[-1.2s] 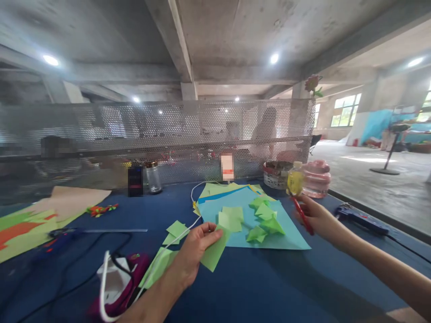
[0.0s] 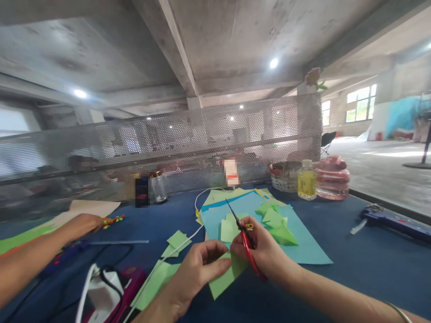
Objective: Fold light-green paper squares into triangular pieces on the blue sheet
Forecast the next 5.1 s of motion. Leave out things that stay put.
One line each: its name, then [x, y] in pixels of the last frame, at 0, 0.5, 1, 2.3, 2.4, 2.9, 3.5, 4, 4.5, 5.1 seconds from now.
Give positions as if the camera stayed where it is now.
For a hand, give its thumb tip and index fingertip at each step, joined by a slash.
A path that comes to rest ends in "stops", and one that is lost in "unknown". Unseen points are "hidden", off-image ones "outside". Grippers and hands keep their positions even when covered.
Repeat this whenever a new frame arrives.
red and yellow scissors: [246, 244] [248, 243] [248, 248] [243, 263] [242, 263] [240, 264] [239, 265] [240, 265] [242, 266] [240, 269]
light-green paper square: [228, 274] [210, 250] [207, 247] [205, 253] [204, 253] [203, 254] [204, 256] stops
left hand: [236, 264]/[232, 260] [221, 237]/[223, 241] [218, 232]/[220, 234] [217, 238]/[220, 241] [216, 238]/[220, 242] [216, 239]/[219, 245] [215, 231]/[219, 245] stops
right hand: [228, 250]/[240, 232] [229, 235]/[231, 237] [230, 242]/[233, 254] [225, 263]/[242, 266] [225, 264]/[243, 267] [224, 262]/[244, 269] [222, 265]/[247, 271] [223, 264]/[250, 270] [226, 268]/[251, 272] [224, 276]/[250, 274]

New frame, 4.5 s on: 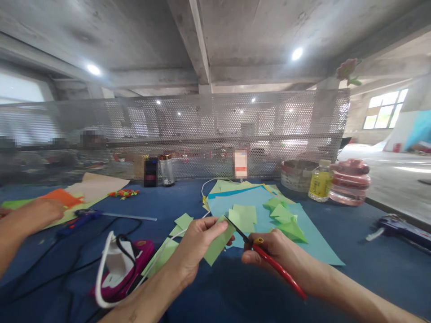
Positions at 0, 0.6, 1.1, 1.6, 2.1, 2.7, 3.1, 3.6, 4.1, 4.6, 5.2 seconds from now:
red and yellow scissors: [265, 256] [265, 258] [267, 260] [267, 260] [267, 260] [302, 227] [355, 257] stops
light-green paper square: [218, 241] [218, 243] [221, 248] [223, 253] [223, 253] [222, 249] [221, 251] [223, 242] [225, 254] [228, 259] [232, 270]
left hand: [232, 220]/[232, 232] [232, 221]/[233, 234] [237, 228]/[237, 240] [238, 231]/[239, 243] [240, 231]/[238, 246] [239, 226]/[237, 241] [238, 229]/[236, 238] [234, 220]/[234, 226] [240, 229]/[236, 227] [240, 235]/[238, 232] [240, 247]/[238, 225]
right hand: [241, 255]/[265, 263] [240, 262]/[265, 264] [243, 263]/[261, 267] [242, 262]/[258, 268] [241, 261]/[262, 267] [282, 222]/[298, 232] unknown

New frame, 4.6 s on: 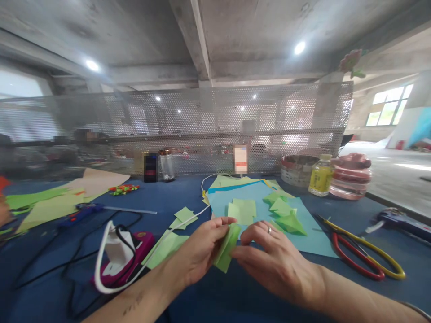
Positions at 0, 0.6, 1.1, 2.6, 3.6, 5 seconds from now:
light-green paper square: [227, 249] [230, 258] [244, 260] [238, 251] [240, 253] [242, 255]
left hand: [239, 225]/[237, 223] [239, 236]/[237, 216] [226, 259]/[243, 270] [219, 264]/[242, 283] [221, 269]/[242, 289] [222, 270]/[235, 292]
right hand: [245, 253]/[233, 257] [249, 255]/[241, 267] [260, 255]/[255, 270] [246, 264]/[252, 263] [250, 263]/[252, 258] [258, 264]/[249, 255]

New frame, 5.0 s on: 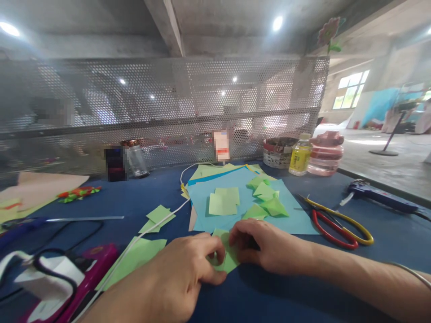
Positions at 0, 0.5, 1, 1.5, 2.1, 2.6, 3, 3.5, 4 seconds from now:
light-green paper square: [226, 251] [225, 248] [222, 251] [226, 255] [226, 254] [227, 257] [232, 273] stops
left hand: [201, 276]/[218, 298] [194, 281]/[230, 301] [193, 251]/[225, 251] [219, 268]/[221, 284] [218, 262]/[219, 271] [220, 261]/[221, 271] [223, 275]/[225, 282] [222, 274]/[225, 280] [221, 272]/[223, 279]
right hand: [243, 257]/[233, 249] [246, 255]/[236, 250] [253, 255]/[229, 270] [251, 268]/[228, 289] [249, 266]/[227, 285] [237, 257]/[238, 265] [243, 270]/[241, 278] [239, 271]/[241, 276] [235, 268]/[239, 275]

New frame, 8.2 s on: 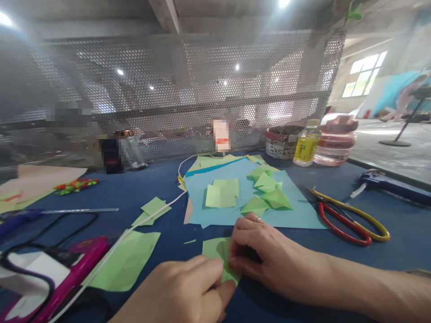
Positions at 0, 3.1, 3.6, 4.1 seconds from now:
light-green paper square: [221, 259] [226, 264] [226, 263] [230, 262]
right hand: [234, 261]/[242, 267] [244, 267]/[231, 248] [246, 241]/[229, 237] [245, 236]/[230, 234]

